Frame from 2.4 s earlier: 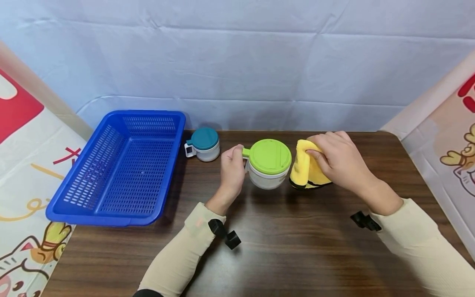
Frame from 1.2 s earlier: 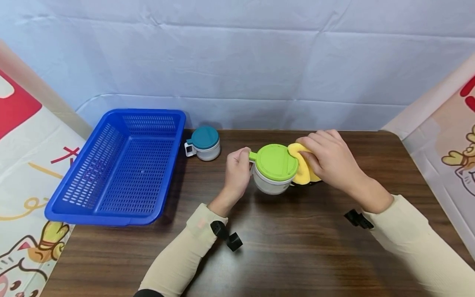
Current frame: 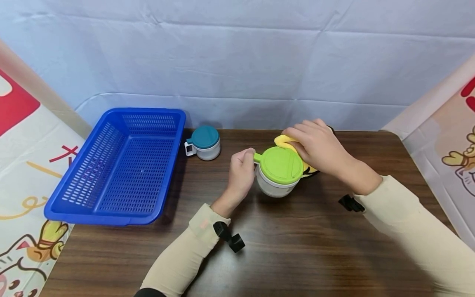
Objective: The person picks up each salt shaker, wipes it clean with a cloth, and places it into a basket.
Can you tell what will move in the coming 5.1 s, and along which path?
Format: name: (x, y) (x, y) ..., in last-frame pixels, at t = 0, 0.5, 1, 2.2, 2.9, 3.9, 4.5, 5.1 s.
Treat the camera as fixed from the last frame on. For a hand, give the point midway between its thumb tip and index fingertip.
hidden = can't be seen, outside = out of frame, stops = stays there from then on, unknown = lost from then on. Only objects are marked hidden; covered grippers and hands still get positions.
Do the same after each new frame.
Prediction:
salt shaker with green lid: (280, 172) (281, 173) (283, 175) (280, 175) (275, 174) (272, 171) stops
yellow cloth with black trim: (298, 153) (281, 145) (274, 146) (281, 148) (302, 159) (310, 176) (311, 185) (310, 183)
left hand: (258, 159) (259, 159) (262, 160) (258, 161) (255, 159) (251, 157) stops
right hand: (290, 141) (281, 143) (274, 143) (281, 146) (298, 149) (309, 165) (310, 173) (305, 171)

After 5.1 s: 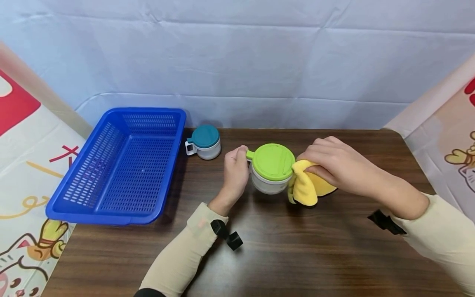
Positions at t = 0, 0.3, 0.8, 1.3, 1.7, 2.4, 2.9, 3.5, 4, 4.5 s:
salt shaker with green lid: (272, 168) (272, 169) (275, 171) (277, 171) (278, 173) (281, 175) (283, 178) (283, 179) (280, 178) (275, 175)
yellow cloth with black trim: (310, 182) (310, 180) (311, 172) (313, 170) (310, 169) (309, 165) (277, 152) (277, 154) (286, 153) (306, 164)
left hand: (251, 156) (252, 157) (254, 157) (256, 157) (257, 157) (259, 158) (261, 160) (261, 161) (259, 160) (256, 158)
right hand: (306, 170) (305, 166) (304, 155) (302, 148) (295, 147) (287, 145) (280, 149) (280, 150) (288, 150) (296, 153)

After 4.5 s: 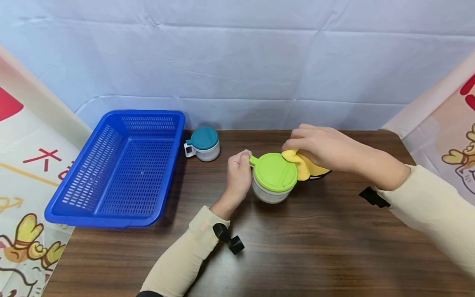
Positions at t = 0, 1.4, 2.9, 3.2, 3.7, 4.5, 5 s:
salt shaker with green lid: (274, 177) (269, 166) (275, 171) (277, 171) (280, 174) stops
yellow cloth with black trim: (304, 166) (312, 183) (312, 169) (311, 165) (305, 159) (278, 150) (273, 152)
right hand: (295, 155) (302, 172) (305, 156) (302, 150) (292, 148) (277, 149) (271, 151)

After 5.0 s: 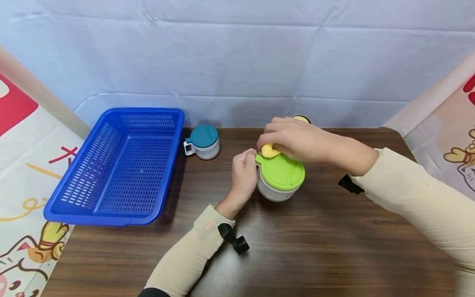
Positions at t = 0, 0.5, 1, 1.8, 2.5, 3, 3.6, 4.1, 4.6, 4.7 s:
salt shaker with green lid: (281, 175) (281, 175) (279, 174) (274, 172) (271, 168) stops
yellow cloth with black trim: (273, 150) (274, 152) (277, 150) (300, 158) (306, 165) (308, 171) (317, 171) (320, 165) (332, 167) (332, 166)
left hand: (260, 160) (260, 160) (258, 159) (253, 157) (249, 155) stops
right hand: (271, 149) (276, 150) (280, 147) (289, 147) (300, 152) (304, 160) (321, 156) (323, 149) stops

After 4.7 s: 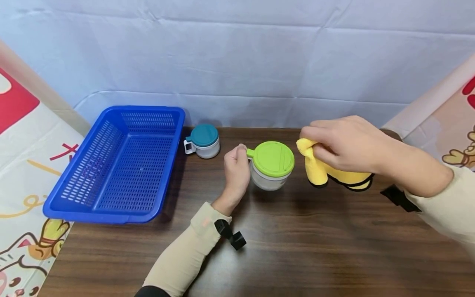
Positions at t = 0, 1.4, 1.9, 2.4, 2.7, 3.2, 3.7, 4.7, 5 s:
yellow cloth with black trim: (332, 167) (304, 164) (306, 164) (314, 160) (319, 155) (326, 149) (330, 143) (334, 142) (325, 145)
right hand: (325, 147) (277, 166) (280, 162) (286, 155) (291, 151) (299, 143) (303, 137) (305, 140) (295, 147)

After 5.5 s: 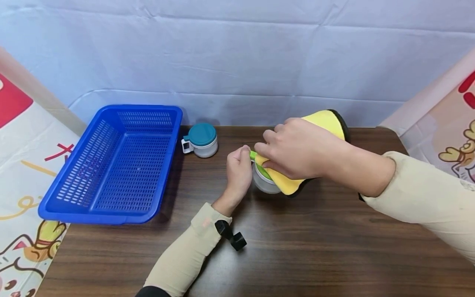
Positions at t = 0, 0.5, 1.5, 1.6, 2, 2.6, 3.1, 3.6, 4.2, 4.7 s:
yellow cloth with black trim: (303, 154) (298, 157) (304, 153) (304, 152) (307, 150) (315, 146) (323, 141) (328, 141) (337, 141) (338, 151)
right hand: (276, 158) (271, 158) (285, 148) (286, 147) (290, 145) (298, 138) (303, 133) (304, 138) (313, 138) (313, 154)

